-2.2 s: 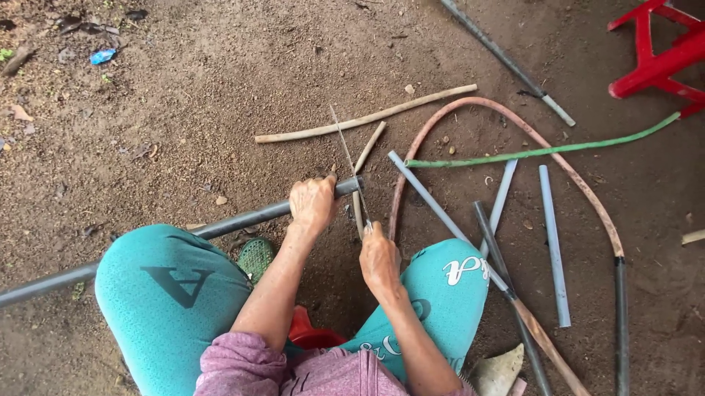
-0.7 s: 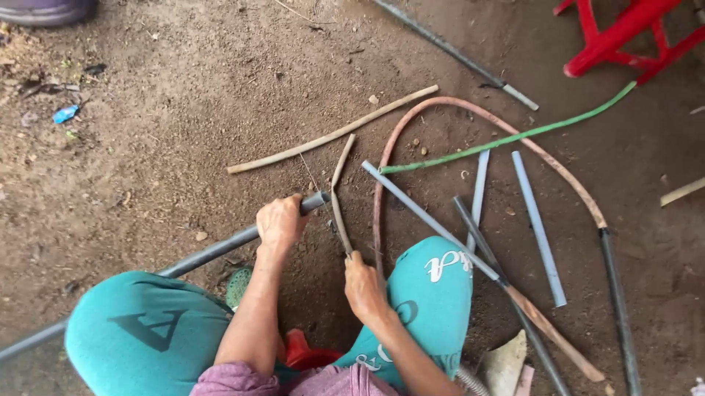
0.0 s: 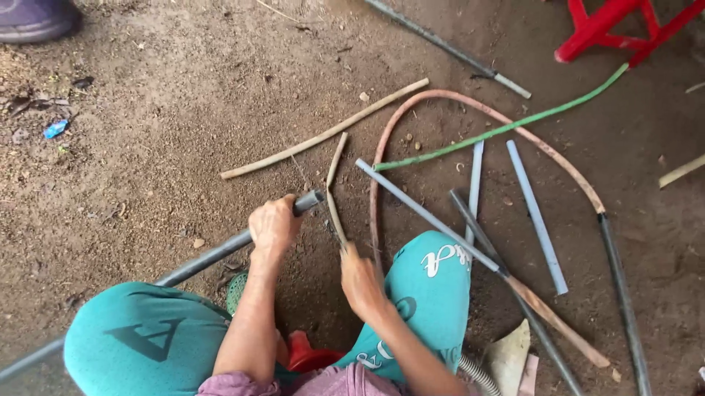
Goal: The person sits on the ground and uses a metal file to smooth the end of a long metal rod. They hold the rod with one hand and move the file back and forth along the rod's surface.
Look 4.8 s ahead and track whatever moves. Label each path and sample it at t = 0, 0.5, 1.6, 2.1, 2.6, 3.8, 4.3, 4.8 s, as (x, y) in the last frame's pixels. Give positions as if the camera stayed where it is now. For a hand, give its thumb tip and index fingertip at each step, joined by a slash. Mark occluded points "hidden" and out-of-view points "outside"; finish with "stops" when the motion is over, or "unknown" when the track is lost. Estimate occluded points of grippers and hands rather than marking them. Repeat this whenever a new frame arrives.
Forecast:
thin metal file blade: (317, 199) (310, 186) (314, 194) (304, 173) (315, 200) (315, 195) (304, 169) (316, 196)
right hand: (339, 255)/(339, 243) (343, 256)/(337, 239) (347, 256)/(340, 241) (332, 235)/(334, 232) (346, 263)/(345, 249) (340, 256)/(343, 250) (336, 236)/(339, 223) (342, 253)/(343, 242)

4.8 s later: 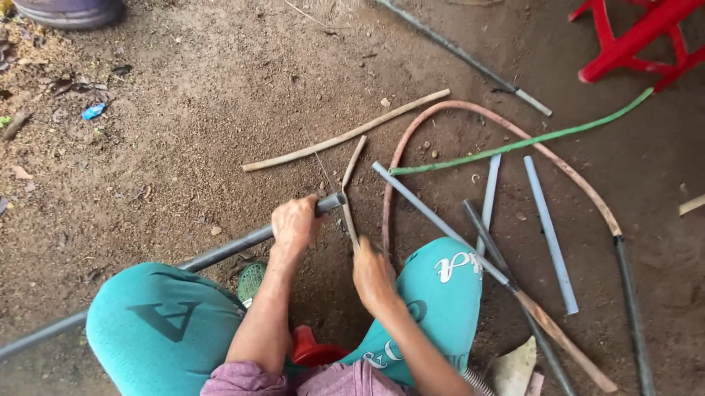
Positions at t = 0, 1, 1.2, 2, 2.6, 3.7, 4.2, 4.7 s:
long gray pipe: (197, 264) (203, 268) (194, 265) (192, 264) (197, 268) (203, 267) (204, 246) (132, 286)
thin metal file blade: (334, 195) (325, 166) (334, 200) (333, 199) (320, 168) (321, 167) (321, 174) (325, 195)
left hand: (320, 220)/(318, 210) (322, 226)/(321, 215) (318, 223)/(317, 210) (317, 219)/(315, 208) (321, 221)/(319, 211) (319, 224)/(319, 212) (309, 209)/(309, 199) (304, 208)/(305, 198)
right hand: (354, 252)/(356, 242) (352, 235)/(353, 225) (355, 257)/(359, 248) (354, 257)/(358, 251) (351, 231)/(349, 229) (349, 232)/(352, 227) (352, 239)/(351, 230) (352, 262)/(353, 255)

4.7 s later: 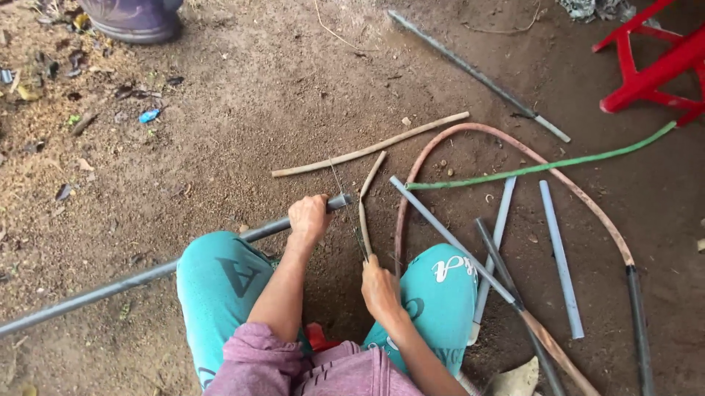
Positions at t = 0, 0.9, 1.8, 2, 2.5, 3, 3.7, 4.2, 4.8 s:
long gray pipe: (171, 267) (159, 274) (229, 247) stops
thin metal file blade: (345, 202) (343, 194) (336, 178) (347, 210) (341, 195) (335, 179) (342, 186) (341, 186) (343, 193)
left hand: (324, 213)/(326, 204) (329, 219)/(329, 207) (329, 219)/(329, 209) (328, 219)/(327, 207) (327, 220)/(328, 210) (328, 220)/(329, 211) (329, 220)/(332, 211) (332, 224)/(331, 212) (334, 224)/(332, 214)
right hand: (364, 265)/(365, 259) (361, 250)/(364, 239) (355, 237)/(360, 229) (367, 266)/(371, 253) (363, 254)/(362, 239) (355, 238)/(357, 231) (358, 241)/(359, 235) (358, 240)/(362, 232) (359, 255)/(360, 241)

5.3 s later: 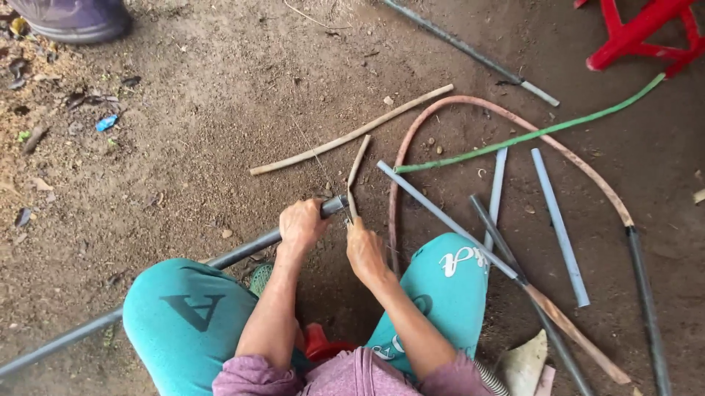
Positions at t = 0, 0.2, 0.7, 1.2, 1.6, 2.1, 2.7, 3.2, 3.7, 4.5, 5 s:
thin metal file blade: (326, 175) (333, 192) (324, 168) (328, 181) (328, 176) (339, 206) (326, 175) (336, 191) (338, 204) (341, 204) (335, 191)
right hand: (352, 231)/(353, 224) (359, 251)/(361, 245) (350, 232)/(353, 223) (352, 239)/(356, 231) (357, 241)/(359, 229) (359, 262)/(365, 249) (354, 229)/(353, 231) (359, 244)/(361, 240) (372, 269)/(366, 252) (371, 263)/(372, 252) (374, 250)/(369, 234)

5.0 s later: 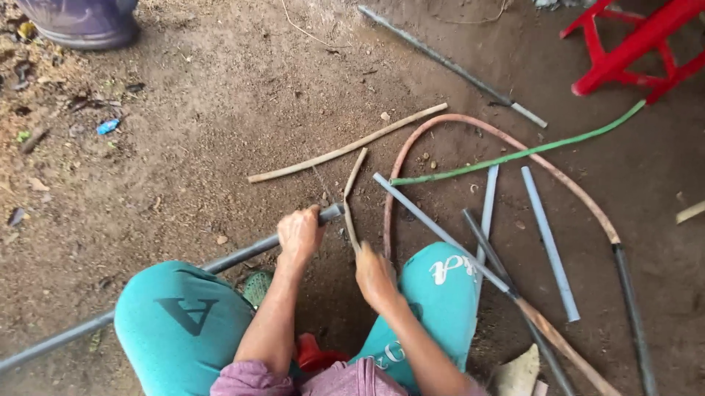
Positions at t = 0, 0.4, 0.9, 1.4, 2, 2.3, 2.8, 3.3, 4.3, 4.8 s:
long gray pipe: (208, 268) (205, 270) (210, 272) (206, 269) (207, 273) (203, 270) (213, 277) (206, 269) (244, 248) (206, 272)
thin metal file blade: (332, 204) (329, 202) (322, 182) (331, 198) (329, 195) (334, 212) (324, 183) (328, 193) (334, 194) (319, 188)
right hand: (369, 262)/(364, 247) (359, 260)/(359, 248) (349, 245)/(354, 234) (350, 255)/(352, 248) (354, 253)/(356, 243) (356, 264)/(358, 257) (350, 246)/(354, 234) (347, 252)/(353, 243) (350, 229)/(348, 221) (340, 235)/(340, 231)

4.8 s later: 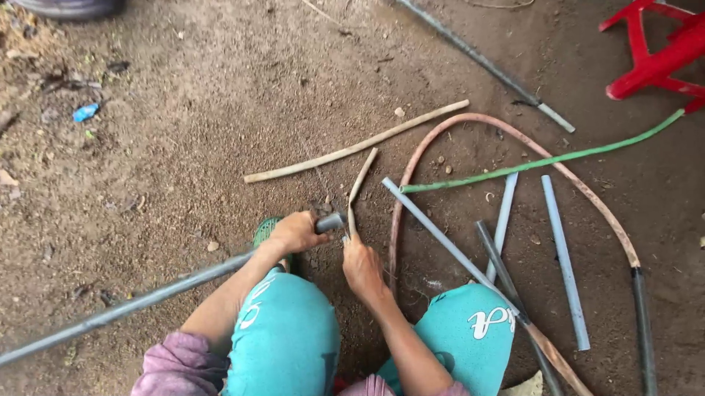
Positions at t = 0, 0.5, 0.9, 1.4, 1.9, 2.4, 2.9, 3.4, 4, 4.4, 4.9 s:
long gray pipe: (198, 278) (197, 268) (198, 265) (197, 266) (201, 269) (185, 260) (200, 263) (204, 262) (202, 259) (183, 271) (170, 263)
thin metal file blade: (326, 189) (332, 183) (336, 190) (340, 206) (332, 170) (342, 181) (335, 185) (334, 175) (331, 173) (342, 178) (342, 181)
left hand: (327, 239)/(319, 231) (324, 228)/(319, 221) (324, 229)/(318, 220) (324, 229)/(319, 219) (328, 231)/(321, 221) (323, 226)/(317, 219) (327, 227)/(319, 217) (329, 228)/(323, 217) (327, 220)/(320, 214) (333, 223)/(321, 215) (326, 216)/(317, 204)
right hand: (346, 243)/(347, 237) (348, 250)/(350, 239) (349, 261)/(352, 255) (354, 265)/(361, 259) (348, 241)/(352, 238) (357, 253)/(363, 239) (357, 254)/(364, 240) (351, 241)/(354, 240) (348, 232)/(352, 224) (366, 258)/(363, 260) (366, 264)/(370, 249)

